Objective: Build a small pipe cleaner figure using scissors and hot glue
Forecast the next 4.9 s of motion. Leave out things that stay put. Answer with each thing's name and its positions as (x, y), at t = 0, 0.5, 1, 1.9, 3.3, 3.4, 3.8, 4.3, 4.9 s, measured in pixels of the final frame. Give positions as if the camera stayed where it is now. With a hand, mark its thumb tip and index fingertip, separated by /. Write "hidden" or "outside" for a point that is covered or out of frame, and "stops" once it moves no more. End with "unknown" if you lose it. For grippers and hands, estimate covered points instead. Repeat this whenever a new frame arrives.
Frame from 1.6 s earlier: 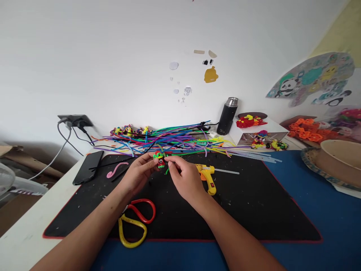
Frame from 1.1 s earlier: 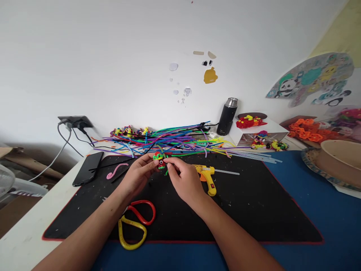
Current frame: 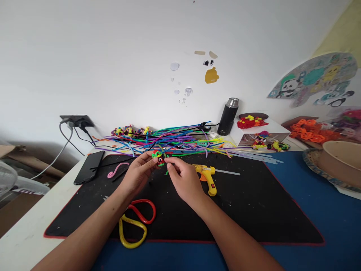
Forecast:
green and red pipe cleaner figure: (159, 157) (160, 157) (160, 158) (159, 158) (156, 158) (156, 158) (146, 151) (143, 149) (155, 163)
left hand: (159, 159)/(157, 156) (159, 159)/(158, 155) (161, 160)/(159, 157) (159, 159)/(158, 156) (157, 158)/(157, 154) (158, 159)/(157, 155) (149, 152)/(147, 150) (146, 150)/(143, 150) (160, 165)/(159, 159)
right hand: (169, 165)/(162, 161) (170, 163)/(165, 157) (168, 164)/(163, 158) (168, 164)/(164, 158) (169, 159)/(170, 167) (167, 159)/(169, 166) (175, 154)/(175, 160) (176, 159)/(175, 163) (175, 156)/(177, 167)

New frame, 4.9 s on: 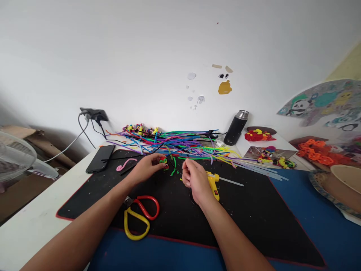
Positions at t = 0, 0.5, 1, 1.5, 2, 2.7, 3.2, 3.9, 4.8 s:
left hand: (167, 165)/(167, 159) (166, 166)/(166, 160) (166, 165)/(166, 161) (155, 165)/(154, 165) (157, 181)/(156, 182) (168, 168)/(167, 171) (174, 171)/(171, 169) (173, 165)/(169, 166) (172, 164)/(167, 165)
right hand: (184, 158)/(185, 169) (182, 158)/(182, 170) (181, 158)/(180, 170) (179, 160)/(178, 172) (177, 161)/(176, 173) unknown

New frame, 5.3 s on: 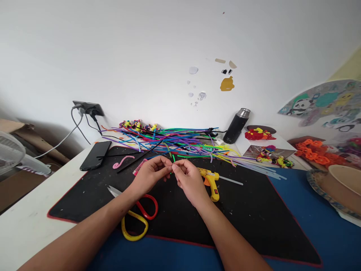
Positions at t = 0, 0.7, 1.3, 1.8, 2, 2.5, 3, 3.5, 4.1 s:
yellow hot glue gun: (212, 179) (212, 179) (209, 179) (207, 179) (208, 178) (208, 172) (186, 155) (185, 162) (187, 162)
left hand: (176, 167)/(171, 167) (176, 169)/(171, 171) (168, 159)/(164, 164) (166, 158)/(163, 163) (166, 159)/(164, 164) (163, 157)/(162, 163) (164, 156)/(162, 162) (174, 169)/(171, 172) (179, 173)/(175, 177)
right hand: (172, 164)/(173, 167) (174, 164)/(175, 169) (187, 164)/(188, 170) (207, 183)/(216, 189) (207, 182)/(216, 190) (208, 175)/(212, 185) (183, 157)/(182, 162) (179, 165)/(178, 170) (177, 167)/(180, 173)

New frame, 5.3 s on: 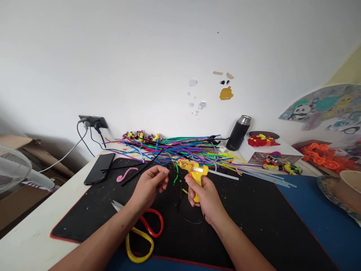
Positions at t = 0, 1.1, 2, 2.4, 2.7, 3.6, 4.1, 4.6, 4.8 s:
right hand: (186, 175)/(187, 181) (184, 180)/(192, 188) stops

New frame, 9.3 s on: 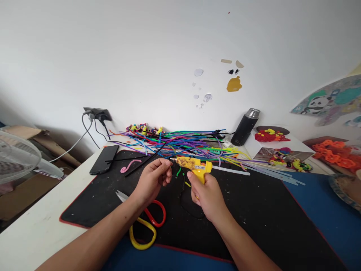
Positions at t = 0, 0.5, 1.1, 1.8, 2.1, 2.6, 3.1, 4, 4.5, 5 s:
yellow hot glue gun: (198, 167) (198, 167) (198, 167) (197, 167) (196, 167) (204, 166) (204, 174) stops
left hand: (173, 162)/(169, 168) (174, 162)/(169, 169) (172, 161)/(169, 168) (173, 162)/(169, 168) (174, 162)/(169, 169) (163, 155)/(161, 162) (160, 154)/(159, 160) (152, 148)/(151, 156) (157, 156)/(155, 162) (165, 166)/(162, 171)
right hand: (185, 170)/(196, 182) (185, 170)/(196, 183) (185, 171)/(195, 183) (184, 171)/(195, 182) (184, 171)/(194, 184) (197, 165)/(197, 173) (200, 167)/(197, 178) (176, 176)/(177, 181) (174, 166)/(173, 176) (175, 169)/(175, 180)

